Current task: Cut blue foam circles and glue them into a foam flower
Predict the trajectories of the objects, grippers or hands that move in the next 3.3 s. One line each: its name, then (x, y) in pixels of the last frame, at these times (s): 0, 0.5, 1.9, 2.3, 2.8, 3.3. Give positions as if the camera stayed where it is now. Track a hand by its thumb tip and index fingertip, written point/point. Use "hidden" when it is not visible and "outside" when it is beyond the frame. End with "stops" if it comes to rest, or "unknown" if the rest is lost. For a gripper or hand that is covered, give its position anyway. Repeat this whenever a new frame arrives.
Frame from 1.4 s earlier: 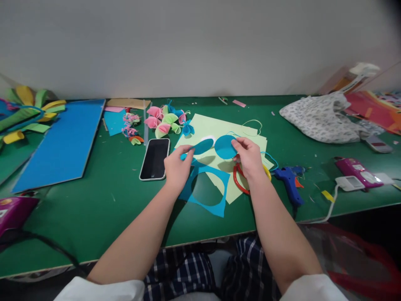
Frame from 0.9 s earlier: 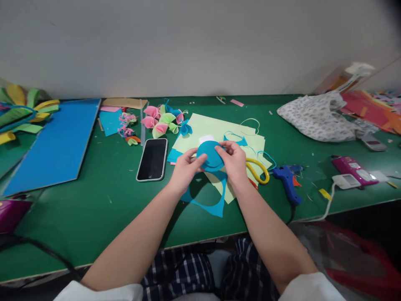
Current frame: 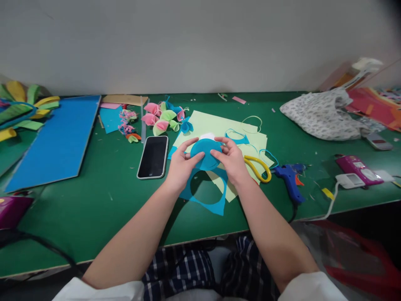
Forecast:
scissors with red and yellow handles: (247, 161) (247, 161) (256, 153) (235, 177) stops
left hand: (206, 153)/(199, 139) (205, 151)/(203, 144) (212, 152)/(207, 153) (213, 152)/(207, 153) (214, 155)/(206, 158) (216, 156)/(210, 156)
right hand: (211, 151)/(215, 139) (210, 151)/(215, 140) (243, 171)/(253, 146) (248, 225)/(225, 168) unknown

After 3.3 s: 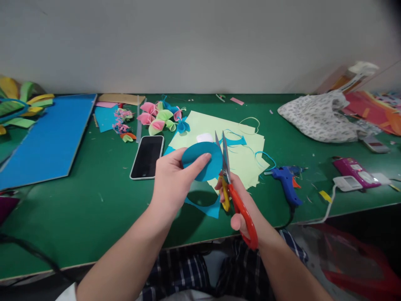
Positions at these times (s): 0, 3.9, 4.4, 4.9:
blue foam circle: (202, 161) (201, 162) (198, 158) (195, 155)

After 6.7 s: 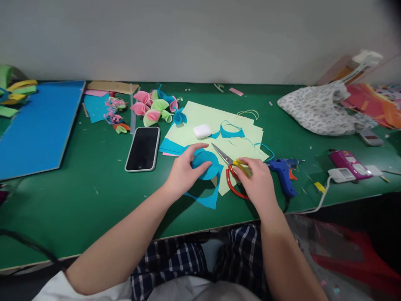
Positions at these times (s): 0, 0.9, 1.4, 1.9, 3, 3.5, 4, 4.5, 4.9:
blue foam circle: (206, 165) (209, 157) (216, 156) (213, 158) (215, 161) (215, 165) (214, 167) (214, 164) (214, 169)
left hand: (210, 163)/(207, 147) (207, 158)/(206, 143) (207, 152)/(206, 150) (211, 157)/(210, 152) (213, 161)/(206, 152) (211, 162)/(210, 160) (207, 164)/(209, 162) (212, 163)/(209, 153) (213, 161)/(213, 160)
right hand: (235, 167)/(238, 160) (213, 155)/(215, 157) (223, 154)/(223, 147) (220, 156)/(220, 153) (220, 159)/(219, 154) (221, 164)/(219, 162) (220, 169)/(214, 164) (223, 164)/(221, 152) (216, 168)/(218, 158)

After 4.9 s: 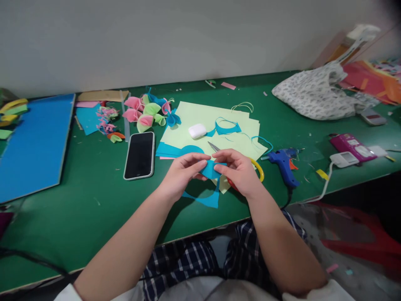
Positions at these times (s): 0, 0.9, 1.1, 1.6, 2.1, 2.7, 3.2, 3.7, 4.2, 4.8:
blue foam circle: (211, 169) (211, 161) (210, 161) (210, 164) (209, 164) (209, 164) (208, 167) (206, 171) (212, 160) (211, 160)
left hand: (208, 161)/(209, 159) (210, 160)/(208, 168) (210, 161)/(206, 166) (212, 162)/(206, 164) (211, 161)/(205, 163) (211, 162)/(204, 163) (208, 158)/(203, 161) (203, 155)/(199, 160) (213, 164)/(207, 165) (211, 160)/(206, 163)
right hand: (213, 167)/(213, 157) (212, 162)/(217, 145) (210, 161)/(215, 164) (211, 163)/(215, 167) (214, 157)/(213, 163) (210, 162)/(211, 165) (209, 164)/(211, 168) (206, 169)/(209, 173) (213, 158)/(215, 161) (212, 160)/(215, 164)

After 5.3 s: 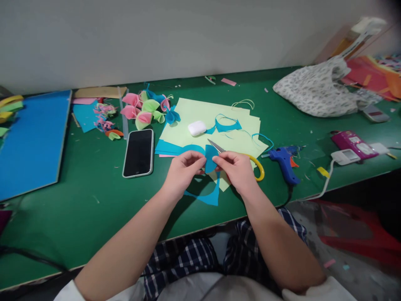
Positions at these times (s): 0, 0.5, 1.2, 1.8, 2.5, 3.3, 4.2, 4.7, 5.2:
left hand: (209, 157)/(204, 160) (209, 159)/(204, 162) (208, 162)/(204, 160) (208, 160)/(204, 160) (209, 161)/(209, 159) (208, 160)/(199, 142) (206, 156)/(206, 148) (206, 160)/(203, 144) (209, 160)/(206, 159)
right hand: (212, 157)/(214, 161) (212, 158)/(215, 162) (211, 160)/(213, 161) (212, 159)/(214, 156) (212, 159)/(215, 157) (210, 162)/(212, 159) (213, 158)/(215, 152) (212, 159)/(214, 152) (212, 158)/(214, 156)

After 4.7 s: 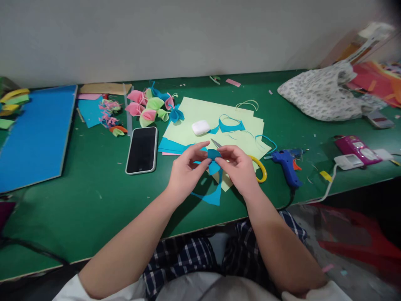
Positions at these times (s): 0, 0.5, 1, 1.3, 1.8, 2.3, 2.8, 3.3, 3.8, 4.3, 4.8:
left hand: (210, 160)/(207, 143) (213, 159)/(209, 158) (212, 159)/(206, 161) (212, 162)/(208, 159) (213, 160)/(208, 161) (215, 161)/(206, 162) (216, 162)/(209, 163) (211, 160)/(204, 159) (211, 156)/(208, 152) (213, 160)/(210, 158) (214, 161)/(208, 162)
right hand: (215, 159)/(218, 152) (216, 158)/(217, 155) (214, 159)/(216, 157) (215, 161)/(214, 158) (214, 159)/(214, 158) (213, 161)/(215, 157) (216, 159)/(215, 160) (225, 158)/(217, 151) (219, 160)/(214, 160) (216, 160)/(218, 154) (215, 160)/(216, 155)

